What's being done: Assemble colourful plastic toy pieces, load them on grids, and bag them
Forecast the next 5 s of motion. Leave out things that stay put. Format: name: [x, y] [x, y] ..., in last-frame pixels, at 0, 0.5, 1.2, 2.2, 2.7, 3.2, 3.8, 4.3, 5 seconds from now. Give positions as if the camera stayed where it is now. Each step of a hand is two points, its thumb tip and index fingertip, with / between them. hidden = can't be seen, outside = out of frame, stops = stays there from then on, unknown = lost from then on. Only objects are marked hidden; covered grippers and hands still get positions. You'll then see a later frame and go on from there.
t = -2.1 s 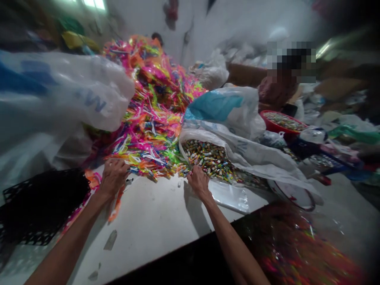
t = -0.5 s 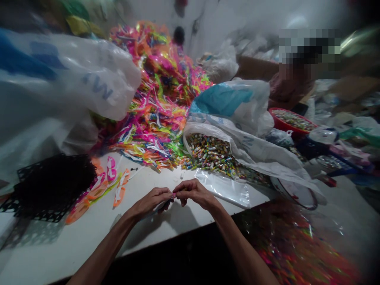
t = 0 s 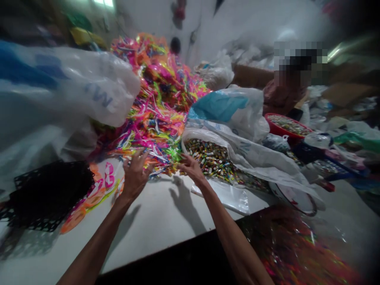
blue toy glasses: [155, 199] [153, 188] stops
orange toy glasses: [119, 190] [116, 205] [139, 216] [148, 223] [169, 187] [181, 167] hidden hidden hidden
small cylindrical light module: [173, 188] [174, 177] hidden hidden hidden hidden hidden hidden hidden
small cylindrical light module: hidden hidden [169, 188] [168, 208] hidden hidden hidden hidden hidden
small cylindrical light module: hidden hidden hidden hidden hidden hidden [174, 180] [172, 190] [177, 191]
left hand: [152, 165]/[152, 159] [127, 183]/[124, 184] [162, 189]/[162, 189] [168, 214]/[167, 220] [164, 185]/[163, 189] unknown

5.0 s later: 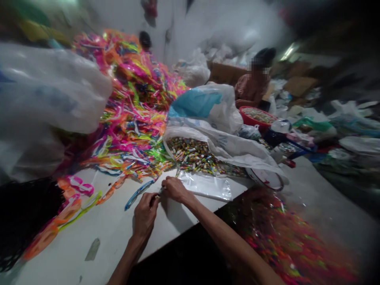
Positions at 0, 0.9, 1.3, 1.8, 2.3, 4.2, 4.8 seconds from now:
left hand: [157, 198]/[158, 195] [229, 170]/[228, 172] [230, 172]/[230, 174] [230, 166]/[232, 165] [238, 175]/[239, 176] [171, 217]/[176, 213] [130, 185]/[130, 177]
right hand: [165, 189]/[163, 189] [240, 171]/[234, 166] [240, 179]/[233, 177] [268, 181]/[265, 184] [270, 165]/[268, 163] [237, 171]/[236, 173] [164, 188]/[167, 191]

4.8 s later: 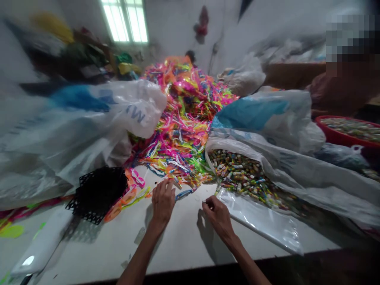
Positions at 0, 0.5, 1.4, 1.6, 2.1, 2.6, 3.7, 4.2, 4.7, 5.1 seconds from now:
orange toy glasses: [116, 211] [116, 211] [156, 200] [165, 231] [172, 235] [176, 233] [170, 190] stops
yellow toy glasses: [137, 199] [137, 199] [137, 199] [137, 199] [137, 199] [137, 199] [173, 221] [163, 232] [170, 241] [170, 242]
small blue light module: [205, 202] [199, 201] [186, 200] [184, 204] [189, 214] [190, 217] hidden hidden hidden hidden
small white light module: hidden hidden hidden hidden hidden hidden hidden [196, 203] [192, 216] [192, 219]
right hand: [205, 202]/[207, 206] [185, 192]/[185, 193] [186, 199]/[186, 201] [186, 201]/[184, 205] [192, 209]/[190, 214] [191, 212]/[191, 219] [218, 190]/[215, 186] [198, 207]/[195, 204] [195, 215]/[190, 214] [195, 218]/[191, 212]

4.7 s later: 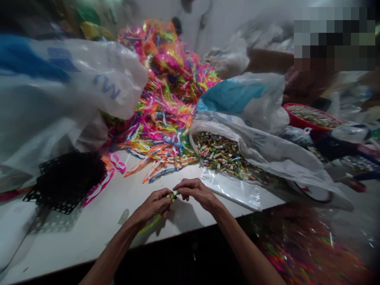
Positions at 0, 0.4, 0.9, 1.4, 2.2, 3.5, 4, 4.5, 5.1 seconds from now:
yellow toy glasses: [156, 217] [155, 218] [152, 220] [163, 166] [163, 166] [163, 166] [163, 166] hidden hidden
pink toy glasses: [98, 188] [98, 188] [98, 188] [98, 188] hidden [155, 211] [155, 212] [158, 176] [162, 177]
pink toy glasses: [118, 163] [118, 163] [118, 163] [118, 163] [118, 163] [118, 163] [118, 163] [118, 163] [130, 158]
small white light module: [176, 192] [176, 195] [174, 203] hidden hidden hidden hidden hidden hidden
small cylindrical light module: hidden hidden hidden hidden hidden [176, 192] [176, 200] [181, 187] [186, 175]
small blue light module: hidden hidden hidden hidden hidden hidden hidden [188, 175] [181, 189]
black plastic grid: hidden hidden hidden hidden hidden [62, 189] [62, 189] [62, 189] [70, 190]
left hand: [173, 200]/[175, 202] [172, 202]/[175, 204] [174, 201]/[172, 210] [128, 178]/[126, 168] unknown
right hand: [179, 192]/[174, 191] [179, 194]/[176, 190] [176, 202]/[172, 200] [176, 169]/[175, 160] [209, 164]/[205, 163] [180, 198]/[176, 192] [184, 201]/[176, 200] [184, 176]/[179, 174] [186, 191]/[185, 193]

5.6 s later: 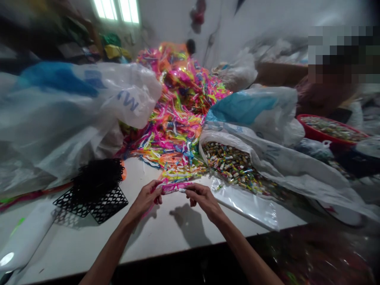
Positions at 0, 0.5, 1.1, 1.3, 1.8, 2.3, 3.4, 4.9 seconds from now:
pink toy glasses: [151, 203] [161, 213] [162, 216] [163, 218] [166, 211] [176, 198] [193, 193] [193, 193]
small blue light module: [183, 191] [182, 193] [184, 199] [183, 202] [179, 204] hidden [202, 183] [202, 183]
left hand: [165, 187]/[166, 185] [176, 201]/[178, 203] [176, 207]/[180, 207] [178, 208]/[179, 212] [178, 204]/[172, 214] [184, 200]/[183, 209] [151, 182]/[147, 179] [147, 184]/[146, 176]
right hand: [187, 191]/[184, 192] [187, 191]/[184, 192] [188, 197]/[184, 196] [188, 200]/[184, 200] [182, 203]/[179, 202] [184, 195]/[183, 196] [198, 205]/[194, 197] [223, 193]/[217, 187]

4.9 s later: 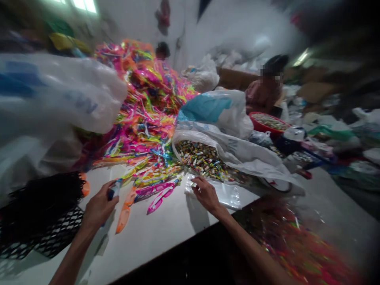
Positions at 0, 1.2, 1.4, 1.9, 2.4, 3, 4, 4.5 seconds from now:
blue toy glasses: [113, 194] [152, 233] [152, 234] [161, 209] [149, 207] [149, 207] hidden hidden
bunch of colourful toy glasses: hidden hidden hidden hidden hidden [101, 150] [156, 208] [155, 203]
small yellow-green light module: [194, 185] [174, 198] stops
left hand: [117, 194]/[116, 186] [172, 214]/[173, 214] [171, 216]/[173, 216] [171, 206]/[172, 214] [118, 150]/[114, 146] [107, 152]/[106, 149] [170, 203]/[165, 203] [168, 200]/[164, 204]
right hand: [196, 187]/[190, 182] [175, 199]/[176, 191] [175, 201]/[176, 191] [171, 202]/[174, 197] [181, 191]/[182, 188] [185, 190]/[186, 190] [166, 199]/[165, 199] [202, 167]/[200, 167]

